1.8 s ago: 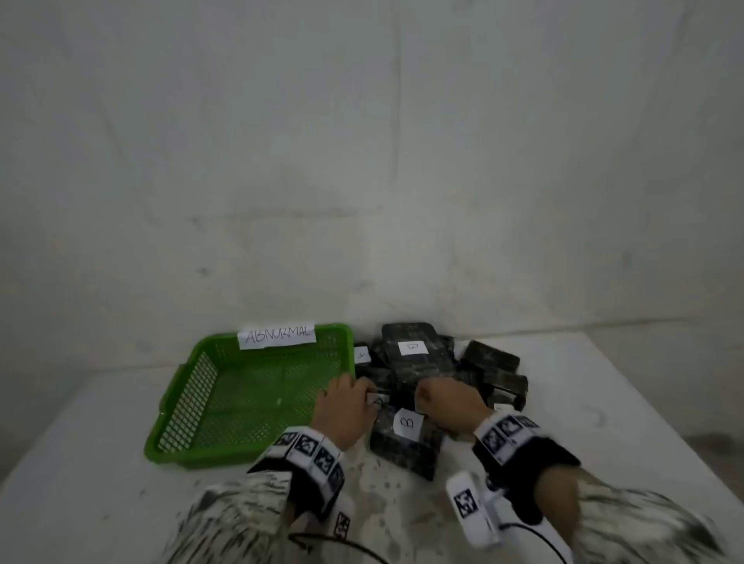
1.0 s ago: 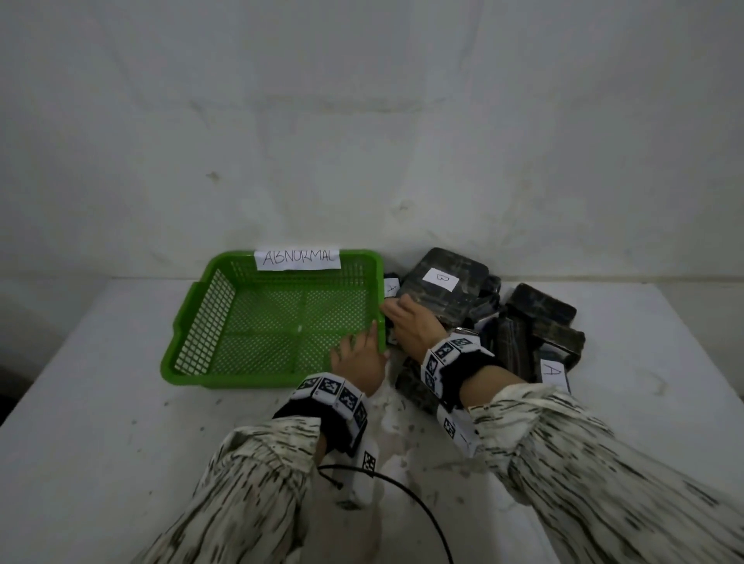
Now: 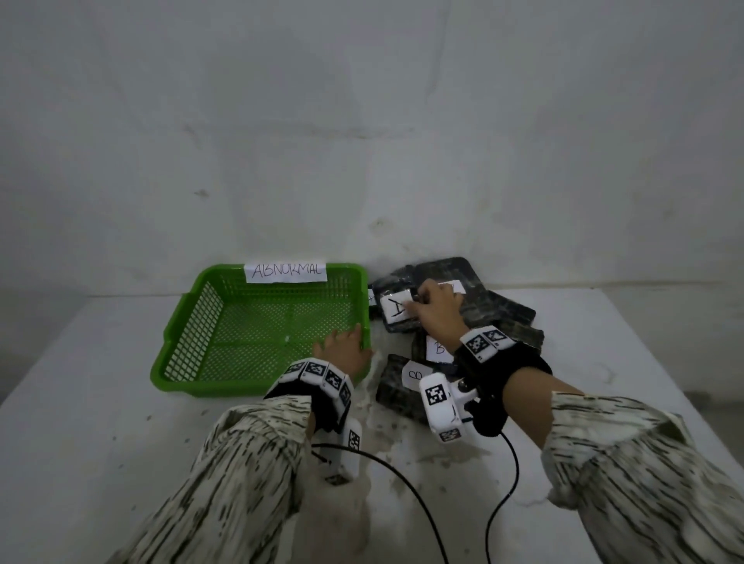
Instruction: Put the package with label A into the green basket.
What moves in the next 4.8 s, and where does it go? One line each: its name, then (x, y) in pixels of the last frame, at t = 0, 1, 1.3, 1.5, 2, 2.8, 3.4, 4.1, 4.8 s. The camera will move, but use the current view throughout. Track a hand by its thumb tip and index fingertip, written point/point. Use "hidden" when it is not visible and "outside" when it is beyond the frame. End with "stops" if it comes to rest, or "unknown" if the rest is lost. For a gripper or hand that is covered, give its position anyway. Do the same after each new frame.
black wrapped package labelled A: (406, 309) (374, 331) (374, 329) (372, 329) (377, 325) (367, 343) (373, 337) (373, 330) (370, 336)
left hand: (371, 341)/(357, 318) (366, 321)/(364, 294) (363, 323)/(356, 291) (362, 329)/(351, 292) (367, 338)/(341, 299) (367, 319)/(372, 321) (367, 328)/(373, 324) (364, 343)/(365, 315) (369, 316)/(356, 302)
right hand: (404, 302)/(415, 299) (374, 318)/(376, 304) (373, 327)/(379, 299) (368, 337)/(371, 304) (361, 349)/(411, 285) (379, 312)/(375, 303) (371, 320)/(378, 306) (372, 352)/(378, 303) (385, 321)/(374, 298)

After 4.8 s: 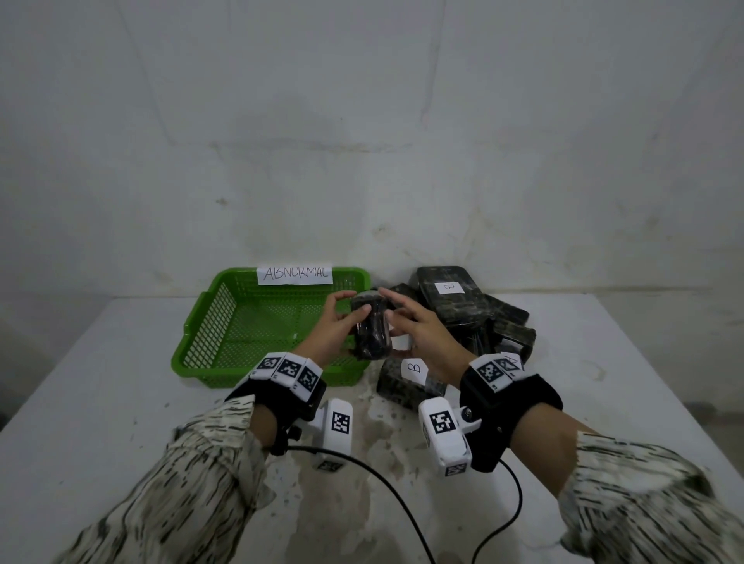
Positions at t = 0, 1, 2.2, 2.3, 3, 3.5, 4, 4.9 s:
black wrapped package labelled A: (371, 324) (376, 324) (384, 336) (384, 336) (367, 323) (384, 320) (379, 321) (398, 313)
left hand: (370, 307)/(359, 295) (369, 308)/(364, 296) (375, 310)/(385, 299) (375, 311)/(383, 301) (362, 304)/(359, 298) (371, 305)/(381, 313) (370, 307)/(374, 311) (374, 304)/(368, 276)
right hand: (384, 310)/(374, 290) (372, 323)/(389, 288) (385, 305)/(380, 295) (387, 305)/(381, 297) (367, 319)/(372, 283) (387, 303)/(390, 309) (393, 309)/(385, 306) (438, 298)/(407, 311)

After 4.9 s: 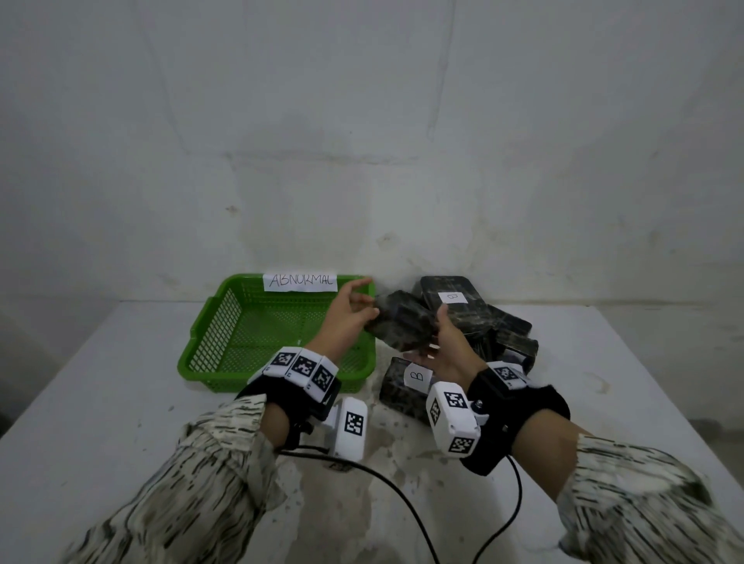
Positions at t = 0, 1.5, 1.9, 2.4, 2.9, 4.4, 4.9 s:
black wrapped package labelled A: (402, 321) (390, 329) (361, 324) (333, 314) (296, 302) (269, 312) (273, 312)
left hand: (378, 312)/(373, 284) (377, 325)/(383, 307) (336, 318)/(338, 313) (315, 306)/(312, 299) (223, 306)/(213, 309) (247, 307)/(219, 302) (350, 299)/(342, 294)
right hand: (442, 307)/(411, 319) (381, 327)/(376, 321) (383, 319)/(375, 303) (346, 310)/(348, 310) (306, 301)/(306, 308) (285, 308)/(289, 312) (400, 291)/(395, 287)

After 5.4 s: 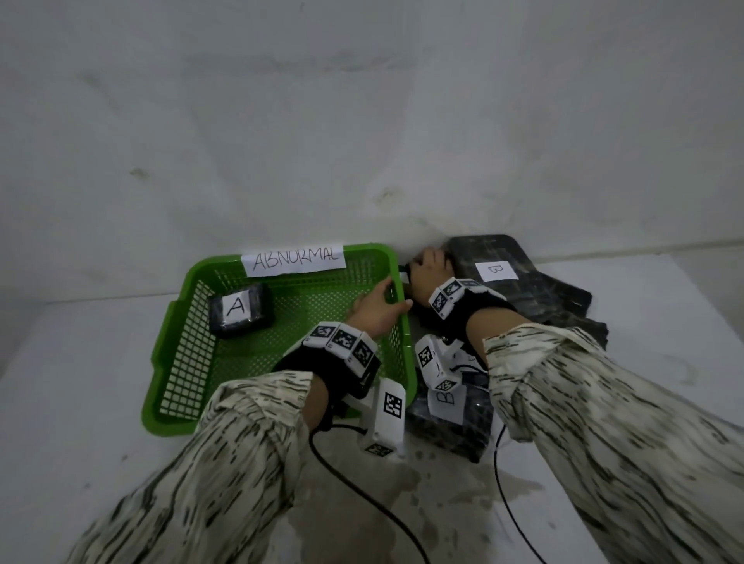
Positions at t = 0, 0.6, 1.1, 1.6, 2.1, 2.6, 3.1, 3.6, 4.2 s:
small black package labelled A: (406, 277) (409, 272) (412, 264) (372, 301) (357, 308) (367, 311) (370, 323) (370, 322) (368, 316)
left hand: (419, 302)/(390, 283) (404, 292)/(391, 276) (396, 268)/(393, 262) (357, 321)/(343, 300) (333, 353)/(324, 318) (347, 353)/(328, 339) (336, 335)/(341, 351) (345, 358)/(345, 330) (354, 376)/(340, 323)
right hand: (407, 277)/(416, 263) (406, 277)/(410, 257) (419, 249)/(420, 233) (374, 303)/(356, 310) (340, 373)/(332, 340) (337, 388)/(351, 327) (367, 361)/(383, 340) (363, 370)/(348, 356) (357, 409)/(348, 356)

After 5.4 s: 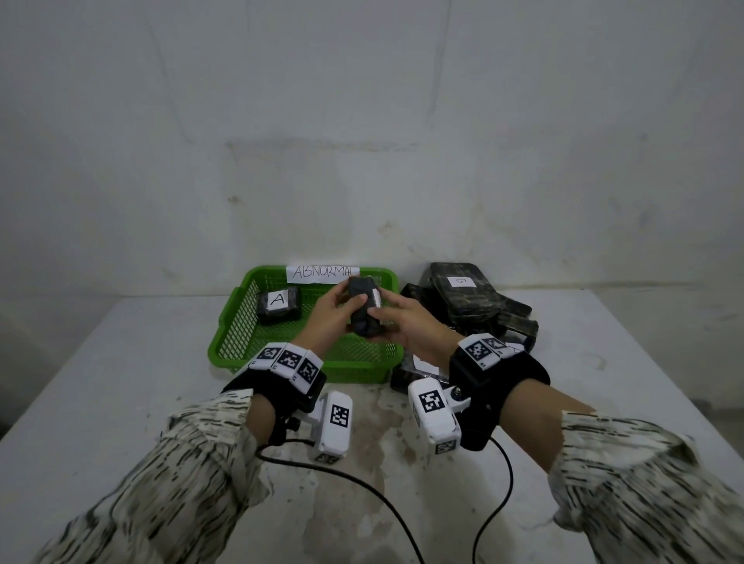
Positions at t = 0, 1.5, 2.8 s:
left hand: (365, 297)/(362, 279) (369, 303)/(372, 292) (371, 335)/(372, 296)
right hand: (367, 309)/(362, 287) (366, 315)/(374, 291) (372, 288)/(359, 294)

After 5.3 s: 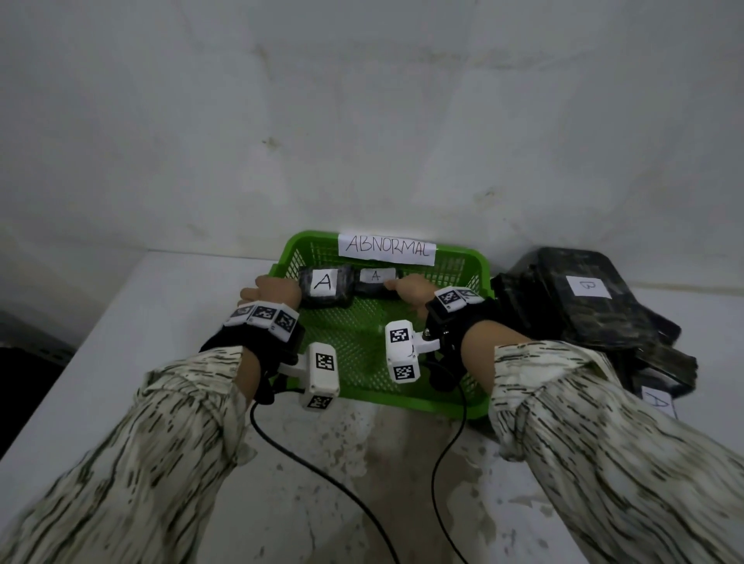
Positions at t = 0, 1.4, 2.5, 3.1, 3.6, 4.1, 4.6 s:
long black package labelled A: (511, 298) (509, 293) (497, 354) (488, 348) (481, 332) (473, 339) (482, 354)
left hand: (280, 288)/(261, 287) (501, 328)/(475, 303) (500, 325)/(489, 286) (485, 323)/(462, 291) (471, 343)/(460, 302) (475, 288)/(471, 290) (484, 322)/(478, 309)
right hand: (390, 278)/(398, 288) (507, 307)/(533, 297) (517, 310)/(490, 319) (494, 335)/(488, 320) (475, 355)/(485, 313) (499, 330)/(483, 293) (511, 312)/(485, 315)

